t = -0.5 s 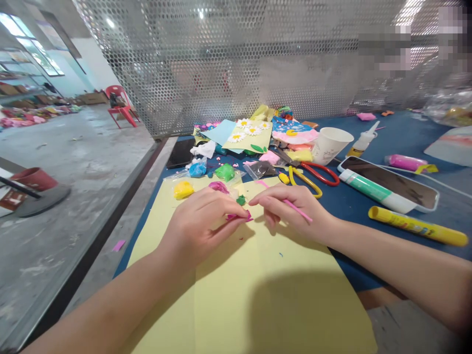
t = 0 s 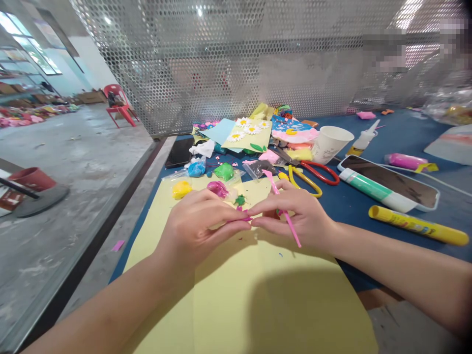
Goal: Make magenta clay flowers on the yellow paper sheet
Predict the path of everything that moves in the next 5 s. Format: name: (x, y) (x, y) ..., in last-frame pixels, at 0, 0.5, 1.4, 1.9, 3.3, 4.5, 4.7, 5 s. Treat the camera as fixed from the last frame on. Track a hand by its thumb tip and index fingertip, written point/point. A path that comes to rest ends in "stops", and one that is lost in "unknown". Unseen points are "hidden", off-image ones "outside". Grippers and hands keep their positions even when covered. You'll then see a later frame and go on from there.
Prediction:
small magenta clay petal: (247, 216) (247, 216) (250, 217) (249, 218) (252, 225) (253, 224) (252, 225) (258, 225)
left hand: (248, 223)/(249, 224) (250, 222)/(248, 218) (250, 219)/(255, 217) (249, 216)/(250, 227) (246, 199)/(263, 232) (258, 232)/(263, 234) (259, 234)/(263, 238) (256, 241)/(272, 229)
right hand: (250, 223)/(244, 222) (252, 217)/(248, 221) (252, 218)/(248, 222) (251, 215)/(246, 223) (246, 232)/(243, 227) (252, 230)/(249, 226) stops

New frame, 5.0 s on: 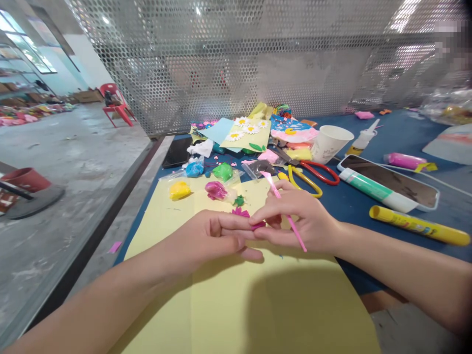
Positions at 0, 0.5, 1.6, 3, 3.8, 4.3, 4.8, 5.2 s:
pink plastic sculpting tool: (285, 211) (282, 213) (285, 209) (285, 210) (277, 206) (288, 203) (284, 202) (280, 205)
small magenta clay petal: (258, 226) (258, 227) (249, 221) (257, 225) (251, 223) (251, 217) (255, 220) (258, 222)
left hand: (256, 244)/(273, 230) (251, 241)/(274, 231) (257, 223)/(256, 229) (246, 215)/(264, 233) (244, 214)/(263, 232) (249, 221)/(261, 222) (253, 231)/(263, 229) (256, 235)/(268, 233)
right hand: (252, 232)/(249, 231) (255, 227)/(253, 233) (250, 230)/(247, 226) (251, 230)/(251, 228) (248, 227)/(245, 224) (261, 218)/(254, 216) (253, 228)/(250, 220) (249, 232)/(248, 229)

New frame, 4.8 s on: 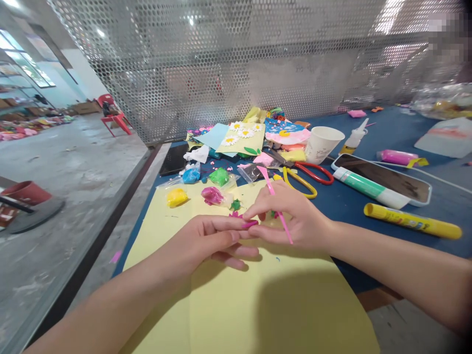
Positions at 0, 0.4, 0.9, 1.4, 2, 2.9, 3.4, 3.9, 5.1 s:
pink plastic sculpting tool: (277, 206) (273, 209) (283, 202) (281, 204) (259, 217) (254, 218) (253, 214) (253, 220) (267, 219)
small magenta clay petal: (250, 224) (253, 227) (249, 224) (250, 218) (234, 237) (229, 230) stops
left hand: (247, 235)/(258, 233) (251, 240)/(263, 237) (246, 236)/(258, 228) (246, 229)/(255, 221) (215, 198)/(222, 193) (218, 204)/(228, 198) (221, 205)/(229, 197) (221, 206)/(229, 198) (210, 215)/(229, 211)
right hand: (248, 232)/(245, 225) (245, 236)/(244, 234) (253, 227)/(250, 218) (252, 219)/(248, 223) (236, 236)/(234, 238) (233, 231)/(229, 231) (234, 229)/(235, 233) (236, 229)/(231, 235) (260, 206)/(232, 218)

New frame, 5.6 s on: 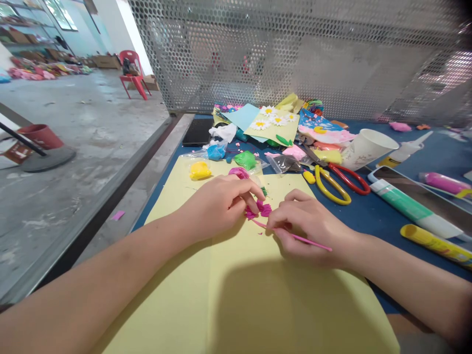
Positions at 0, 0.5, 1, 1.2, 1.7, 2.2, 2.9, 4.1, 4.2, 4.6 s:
pink plastic sculpting tool: (291, 235) (291, 231) (290, 230) (289, 231) (314, 199) (334, 201) (317, 191) (311, 216) (313, 219) (331, 190)
small magenta clay piece: (241, 201) (241, 201) (241, 201) (241, 201) (241, 201) (241, 201) (241, 201) (270, 211) (272, 213) hidden
magenta clay lump in plastic wrap: (238, 173) (238, 173) (238, 173) (238, 173) (238, 173) (238, 173) (238, 173) (238, 173) (238, 173) (240, 187)
left hand: (238, 202)/(264, 204) (238, 202)/(261, 207) (240, 203)/(262, 210) (240, 201)/(261, 210) (234, 190)/(255, 199) (240, 177)/(244, 176) (245, 175)/(247, 162) (278, 215)/(264, 213) (277, 216)/(265, 215) (262, 193)/(251, 196)
right hand: (282, 226)/(269, 233) (275, 222)/(262, 231) (273, 221)/(259, 234) (273, 220)/(258, 234) (298, 191)/(287, 198) (303, 177)/(277, 189) (285, 184)/(278, 186) (266, 214)/(262, 213) (267, 214)/(262, 214) (295, 183)/(293, 191)

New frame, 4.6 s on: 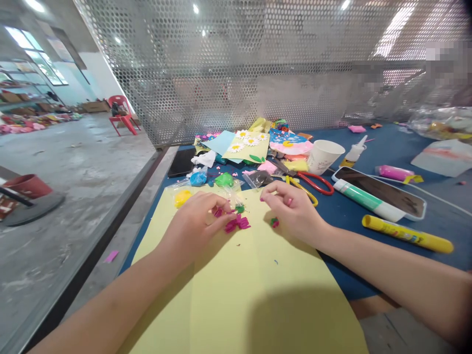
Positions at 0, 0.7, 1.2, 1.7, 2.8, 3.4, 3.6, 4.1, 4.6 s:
pink plastic sculpting tool: (289, 201) (284, 211) (285, 206) (286, 207) (283, 221) (284, 219) (289, 214) (289, 219) (290, 199)
left hand: (234, 213)/(226, 217) (219, 198)/(218, 203) (215, 197)/(208, 206) (212, 196)/(215, 203) (251, 233)/(255, 228) (249, 226)/(253, 220) (248, 225)/(243, 226) (241, 217)/(242, 219) (239, 217)/(240, 217)
right hand: (261, 199)/(262, 206) (252, 216)/(255, 221) (253, 211)/(252, 214) (253, 212)/(252, 214) (238, 236)/(249, 239) (246, 225)/(241, 231) (256, 211)/(245, 228) (297, 176)/(267, 211) (275, 196)/(272, 209)

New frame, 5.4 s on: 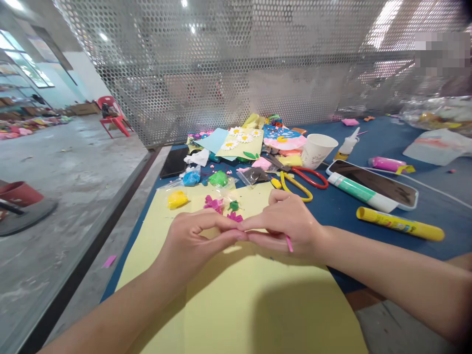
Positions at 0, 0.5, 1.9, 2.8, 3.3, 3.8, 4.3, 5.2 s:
pink plastic sculpting tool: (288, 240) (290, 223) (286, 222) (285, 226) (284, 226) (284, 221) (283, 221) (290, 219)
small magenta clay piece: (244, 232) (242, 221) (241, 222) (242, 223) (242, 224) (238, 220) stops
left hand: (246, 233)/(244, 236) (239, 226)/(239, 220) (241, 227)/(240, 226) (246, 223)/(248, 229) (247, 223)/(249, 230) (247, 231)/(251, 225) (249, 226)/(253, 228) (236, 227)/(237, 214)
right hand: (245, 232)/(236, 233) (246, 220)/(241, 220) (242, 224)/(242, 223) (242, 223)/(237, 222) (241, 227)/(237, 227) (242, 220)/(239, 221) (241, 221)/(238, 221) (246, 217)/(246, 221)

